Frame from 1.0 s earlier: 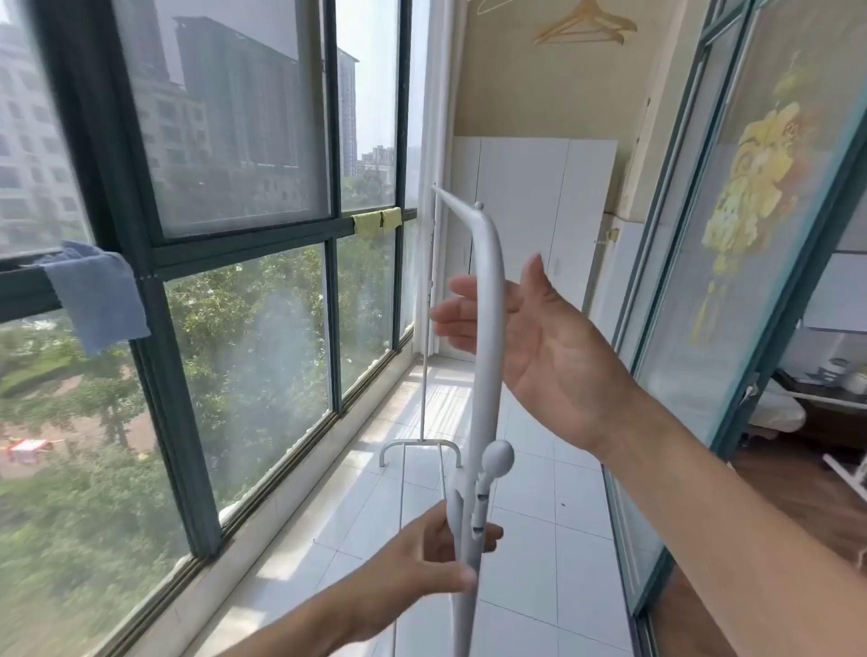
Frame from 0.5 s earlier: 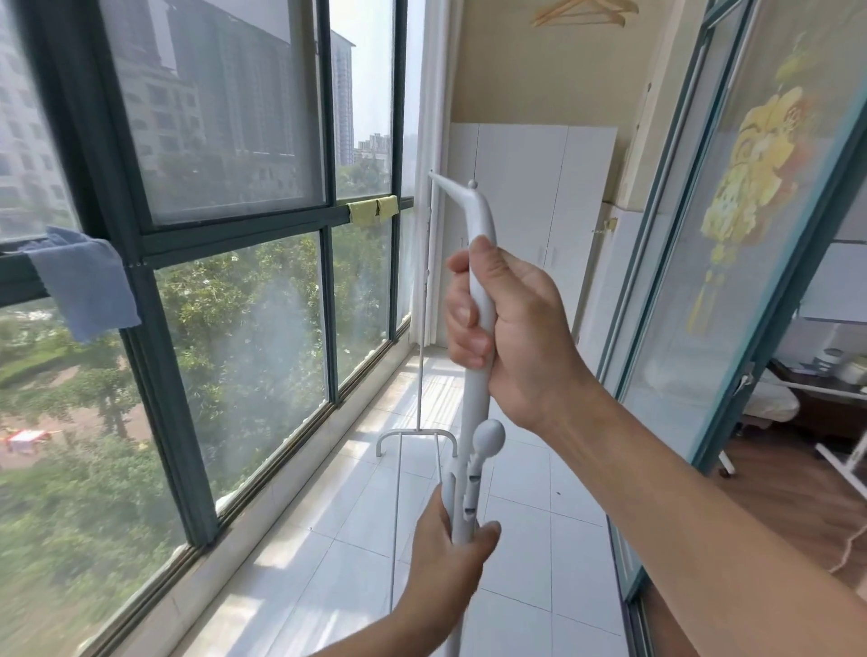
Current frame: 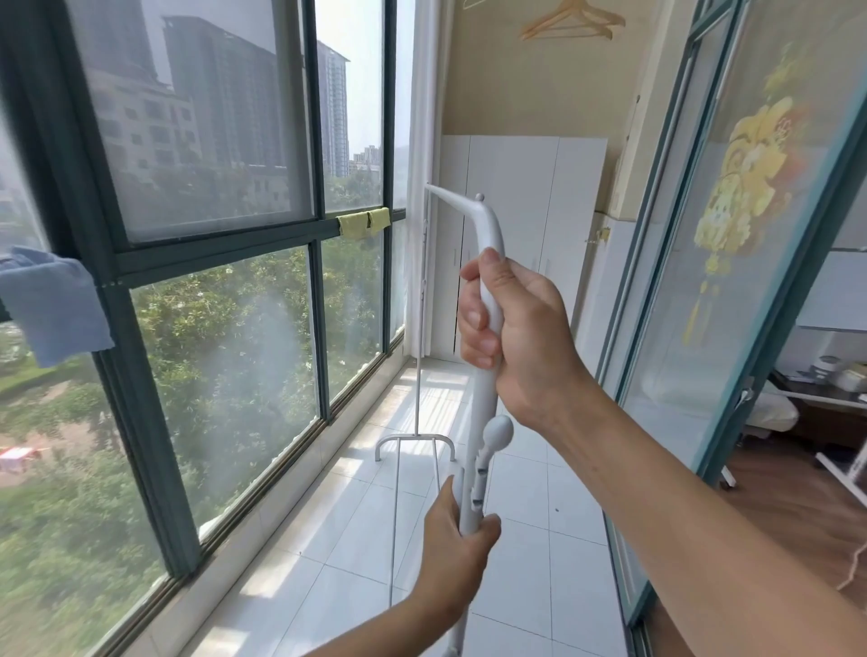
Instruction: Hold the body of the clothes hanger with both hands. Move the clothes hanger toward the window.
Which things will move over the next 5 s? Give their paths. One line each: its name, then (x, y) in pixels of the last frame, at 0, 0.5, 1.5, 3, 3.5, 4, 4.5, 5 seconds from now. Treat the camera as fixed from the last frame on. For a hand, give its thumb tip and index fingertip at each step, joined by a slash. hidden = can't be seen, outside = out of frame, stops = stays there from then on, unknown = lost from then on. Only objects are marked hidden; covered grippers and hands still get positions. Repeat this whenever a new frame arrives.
white metal clothes rack: (481, 400) (493, 338) (485, 273) (499, 240) (502, 234) (496, 235) (488, 238) (485, 250)
left hand: (493, 523)/(484, 516) (500, 436)/(490, 431) (489, 333)/(480, 332) (499, 274)/(495, 274) (503, 263)/(502, 263) (496, 266)/(493, 265) (493, 267)/(485, 268) (490, 271)/(473, 264)
right hand: (480, 255)/(467, 282) (494, 216)/(485, 235) (486, 203)/(482, 212) (499, 199)/(497, 205) (500, 197)/(499, 203) (495, 199)/(493, 205) (487, 203)/(484, 206) (499, 213)/(494, 215)

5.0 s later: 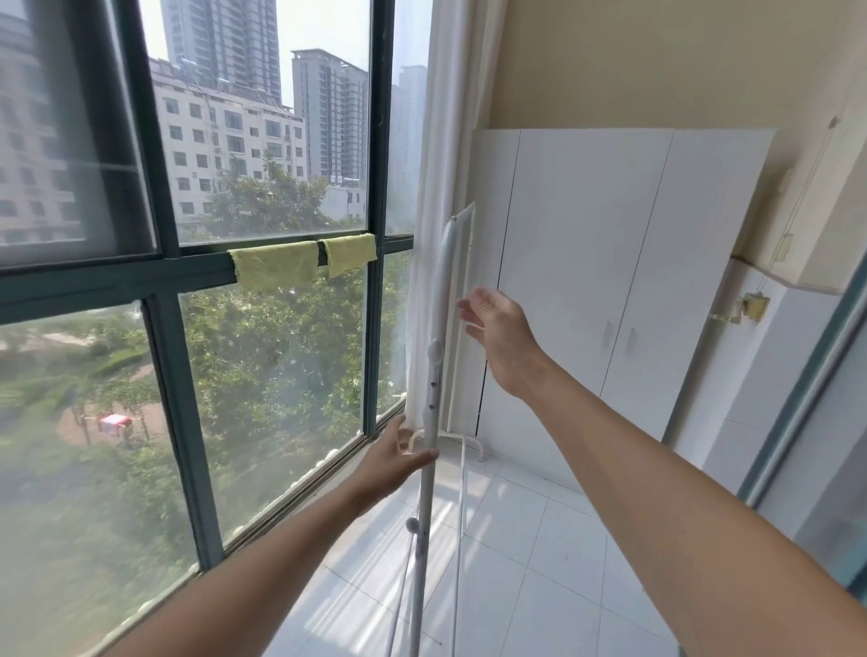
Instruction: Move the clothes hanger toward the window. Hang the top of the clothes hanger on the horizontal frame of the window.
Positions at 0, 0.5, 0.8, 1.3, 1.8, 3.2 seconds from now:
white metal clothes rack: (432, 386) (435, 414) (438, 421) (453, 423) (342, 395) (168, 326)
left hand: (437, 451)/(407, 412) (417, 495)/(399, 471) (449, 485)/(431, 464) (431, 470)/(422, 468) (329, 448)/(327, 445) (169, 379)/(168, 375)
right hand: (473, 292)/(460, 295) (479, 355)/(464, 358) (469, 336)/(449, 333) (436, 299)/(424, 303) (315, 278)/(311, 284) (137, 243)/(132, 245)

